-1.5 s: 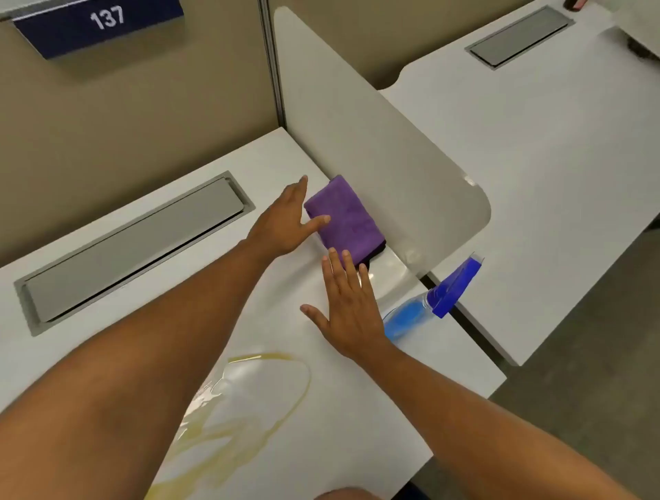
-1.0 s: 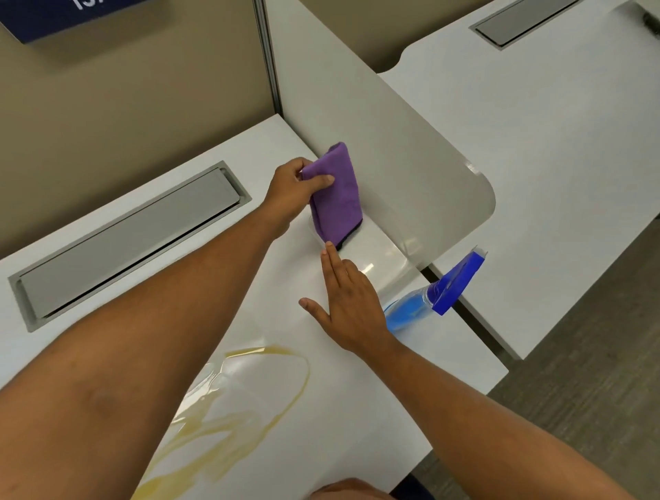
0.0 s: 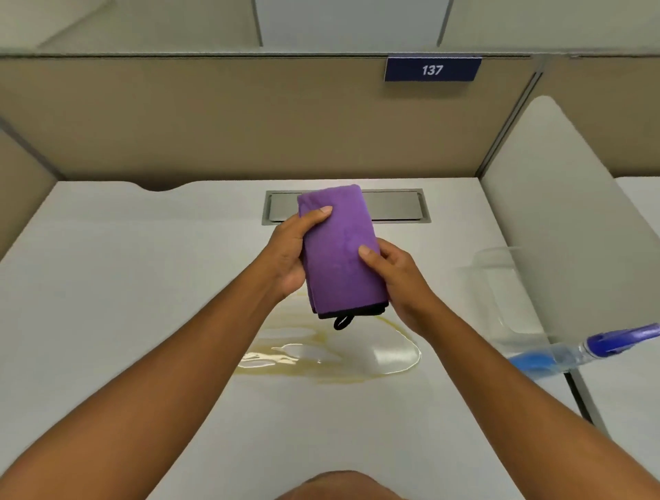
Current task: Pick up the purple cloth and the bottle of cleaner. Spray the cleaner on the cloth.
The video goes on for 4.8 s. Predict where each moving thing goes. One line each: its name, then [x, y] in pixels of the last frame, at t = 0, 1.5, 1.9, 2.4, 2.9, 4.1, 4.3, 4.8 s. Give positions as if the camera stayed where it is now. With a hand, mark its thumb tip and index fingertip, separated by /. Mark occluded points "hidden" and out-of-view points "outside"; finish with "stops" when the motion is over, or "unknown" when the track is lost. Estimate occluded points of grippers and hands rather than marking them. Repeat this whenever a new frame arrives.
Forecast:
purple cloth: [341, 250] [338, 250] [326, 265] [312, 254] [284, 247] [274, 247] [273, 249] [264, 243]
blue spray bottle of cleaner: [573, 354] [573, 354] [561, 354] [474, 321] [350, 345] [326, 320] [314, 325] [317, 335]
left hand: [331, 212]/[336, 214] [324, 212]/[363, 217] [310, 212]/[368, 225] [294, 197]/[354, 217] [263, 194]/[316, 205] [238, 191]/[294, 205] [238, 191]/[299, 206] [223, 185]/[286, 196]
right hand: [361, 242]/[349, 248] [552, 344]/[601, 363] [552, 342]/[577, 346] [474, 310]/[483, 278] [311, 298]/[309, 284] [285, 243]/[293, 256] [264, 252]/[275, 264] [278, 261]/[287, 275]

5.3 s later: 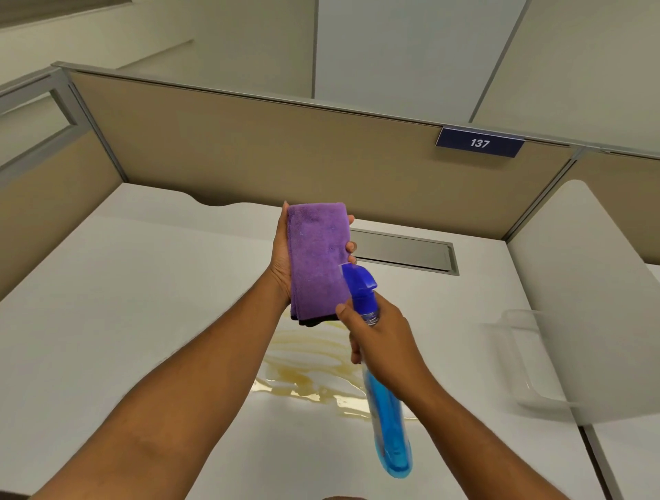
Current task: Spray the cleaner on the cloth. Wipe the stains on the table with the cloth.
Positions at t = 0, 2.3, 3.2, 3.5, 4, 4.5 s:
purple cloth: [318, 262] [405, 315] [304, 341] [321, 354] [361, 389] [410, 370]
blue spray bottle of cleaner: [378, 373] [562, 432] [582, 437] stops
left hand: [296, 205]/[353, 229] [398, 262]/[437, 286] [294, 284]/[337, 306] [333, 308]/[343, 334] [381, 424]/[382, 383] [437, 384]/[427, 352]
right hand: [341, 301]/[346, 312] [578, 434]/[594, 403] [361, 370]/[360, 365] [444, 408]/[451, 386] [441, 466]/[467, 428] [444, 466]/[469, 429]

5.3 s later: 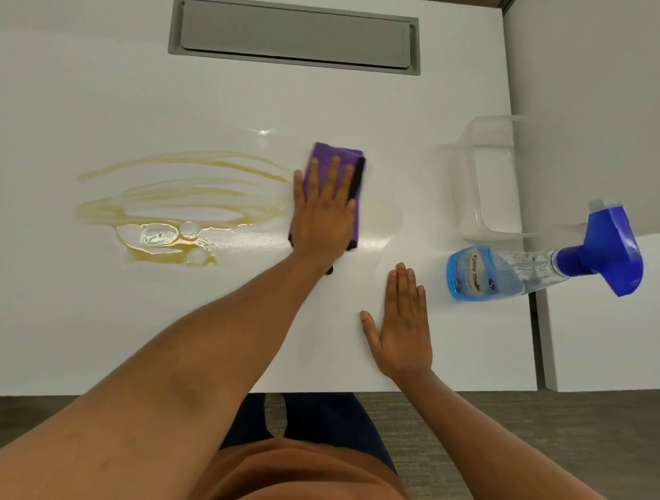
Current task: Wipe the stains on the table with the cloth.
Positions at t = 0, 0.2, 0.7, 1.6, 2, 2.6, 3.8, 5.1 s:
purple cloth: [330, 194] [303, 225] [368, 208] [223, 203] [201, 212] [182, 179] [158, 172] [61, 188]
left hand: [351, 197]/[344, 160] [324, 235]/[314, 199] [384, 221]/[401, 187] [248, 208]/[236, 171] [219, 215]/[213, 179] [205, 180]/[194, 145] [180, 180]/[175, 143] [88, 187]/[61, 155]
right hand: [369, 309]/[399, 271] [366, 309]/[398, 271] [368, 309]/[398, 271] [364, 312]/[395, 273] [267, 380]/[241, 348] [267, 383]/[242, 345] [265, 377]/[241, 340] [262, 385]/[233, 345]

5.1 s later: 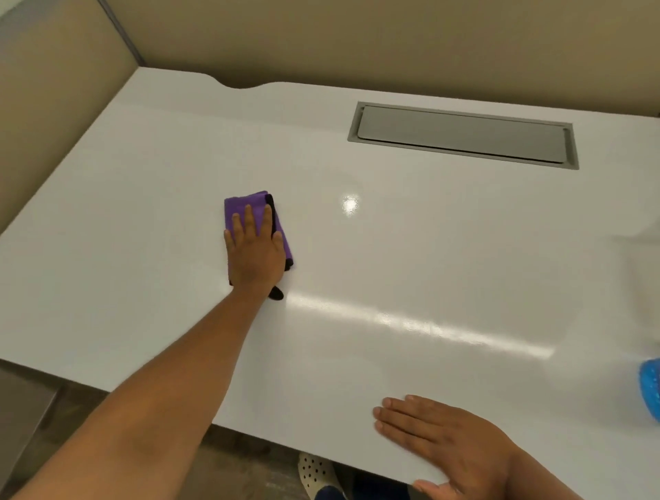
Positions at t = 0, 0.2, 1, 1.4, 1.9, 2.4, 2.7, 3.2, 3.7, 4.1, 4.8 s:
purple cloth: [255, 231] [335, 225] [451, 247] [399, 286] [464, 244] [464, 316] [477, 232] [398, 294] [361, 250] [281, 282] [249, 266]
left hand: [275, 233]/[263, 206] [357, 233]/[352, 202] [477, 261]/[480, 228] [418, 301]/[417, 268] [493, 254]/[487, 220] [486, 339]/[486, 299] [505, 244]/[500, 211] [422, 307]/[413, 272] [383, 261]/[377, 229] [301, 292]/[297, 257] [269, 273]/[261, 243]
right hand: [409, 473]/[382, 412] [410, 469]/[383, 411] [412, 460]/[388, 410] [451, 435]/[449, 384] [533, 405]/[584, 372] [529, 407]/[585, 372] [532, 407]/[582, 371] [529, 408]/[578, 374] [530, 403]/[575, 368] [385, 437]/[388, 378] [286, 426]/[286, 368]

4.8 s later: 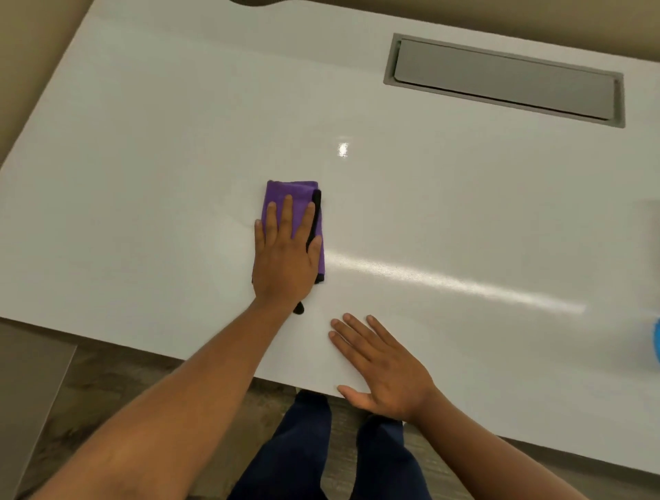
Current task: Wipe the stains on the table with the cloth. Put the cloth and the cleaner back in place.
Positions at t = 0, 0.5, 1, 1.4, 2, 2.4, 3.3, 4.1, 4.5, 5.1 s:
purple cloth: [291, 228] [354, 134] [277, 197] [262, 250] [297, 233] [299, 233] [400, 198] [579, 173] [656, 118] outside
left hand: [313, 236]/[301, 203] [378, 139]/[374, 108] [296, 204]/[289, 172] [287, 261]/[278, 226] [328, 262]/[317, 219] [318, 241]/[302, 228] [375, 153]/[369, 175] outside outside outside
right hand: [340, 380]/[335, 328] [339, 379]/[335, 327] [340, 379]/[336, 327] [339, 380]/[335, 326] [339, 383]/[336, 327] [340, 358]/[343, 326] [472, 263]/[528, 206] outside outside outside

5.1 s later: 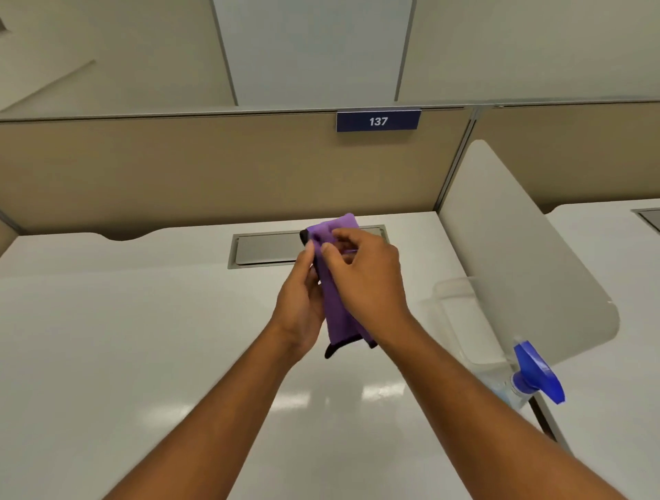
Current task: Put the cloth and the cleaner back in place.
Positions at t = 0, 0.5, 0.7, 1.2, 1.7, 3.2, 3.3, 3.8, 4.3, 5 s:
purple cloth: [336, 283] [416, 262] [450, 261] [472, 297] [465, 297] stops
blue spray bottle of cleaner: [521, 385] [521, 385] [521, 385] [521, 385] [521, 385] [521, 385] [521, 385] [528, 382] [525, 323] [503, 331]
left hand: [313, 249]/[339, 247] [397, 224]/[410, 228] [435, 225]/[445, 230] [453, 271]/[453, 272] [458, 271]/[448, 271] [444, 295]/[423, 281] [446, 310]/[428, 300] [445, 322]/[433, 311] stops
right hand: [330, 242]/[325, 230] [440, 223]/[428, 203] [471, 222]/[464, 209] [484, 263]/[479, 249] [482, 269]/[473, 260] [528, 438]/[513, 361] [510, 435]/[508, 359] [521, 395]/[526, 365] [501, 317]/[531, 316] [481, 323]/[519, 324]

